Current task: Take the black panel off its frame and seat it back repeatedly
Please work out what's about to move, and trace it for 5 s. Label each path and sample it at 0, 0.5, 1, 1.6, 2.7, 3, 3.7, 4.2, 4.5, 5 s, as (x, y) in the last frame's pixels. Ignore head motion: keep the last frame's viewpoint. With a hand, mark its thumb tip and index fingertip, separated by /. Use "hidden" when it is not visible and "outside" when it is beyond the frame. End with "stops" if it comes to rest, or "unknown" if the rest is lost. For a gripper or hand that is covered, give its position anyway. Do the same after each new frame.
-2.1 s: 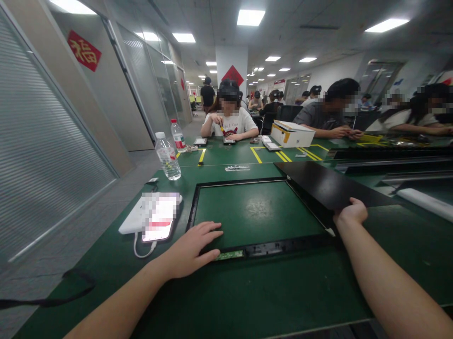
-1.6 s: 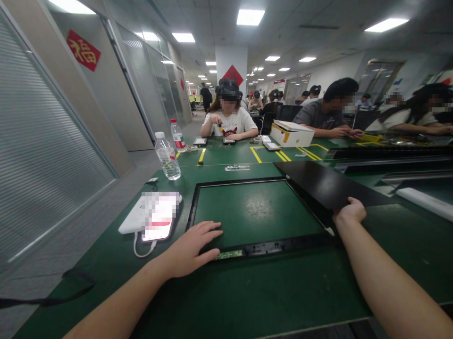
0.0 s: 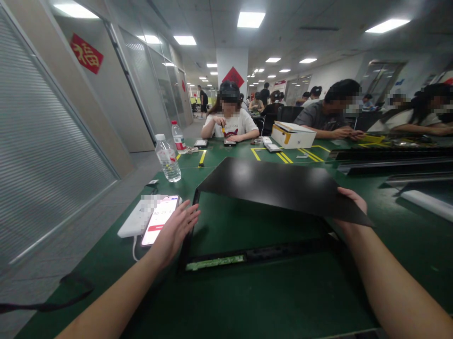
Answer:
flat black panel: (280, 186) (256, 202) (237, 200) (243, 208) (249, 211) stops
left hand: (187, 208)/(190, 200) (181, 213)/(190, 198) (172, 211)/(175, 195) (183, 221)/(180, 204) (197, 224)/(196, 207) (198, 224)/(196, 209) (200, 225)/(196, 210) stops
right hand: (336, 191)/(335, 184) (317, 195)/(310, 193) (310, 195)/(304, 190) (309, 195)/(308, 194) (310, 198)/(310, 198) unknown

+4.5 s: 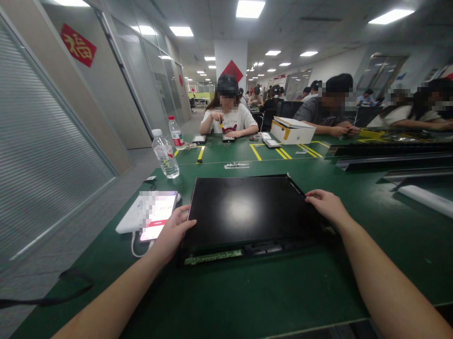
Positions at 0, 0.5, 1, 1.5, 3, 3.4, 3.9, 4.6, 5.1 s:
left hand: (200, 221)/(194, 206) (201, 222)/(194, 207) (201, 221)/(195, 207) (198, 220)/(194, 205) (200, 227)/(198, 215) (200, 227)/(198, 215) (205, 235)/(204, 218) (201, 251)/(211, 227) (196, 251)/(211, 233)

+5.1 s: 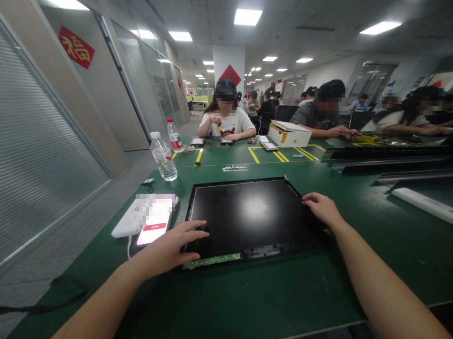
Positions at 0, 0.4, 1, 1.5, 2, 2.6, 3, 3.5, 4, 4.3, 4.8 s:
left hand: (194, 255)/(209, 236) (193, 255)/(209, 244) (193, 253)/(203, 253) (197, 251)/(206, 238) (186, 230)/(194, 215) (185, 231)/(194, 217) (187, 228)/(193, 216) (185, 230)/(193, 218) (191, 221)/(193, 210) (193, 222)/(190, 209) (196, 224)/(190, 208)

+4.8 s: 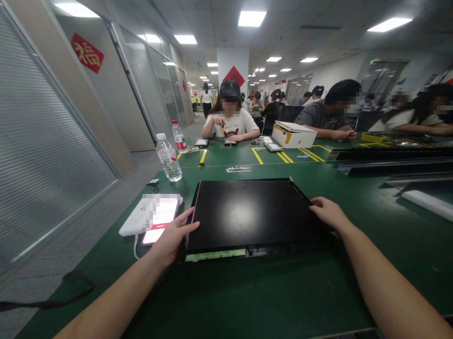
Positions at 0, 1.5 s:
left hand: (201, 224)/(194, 208) (201, 218)/(201, 202)

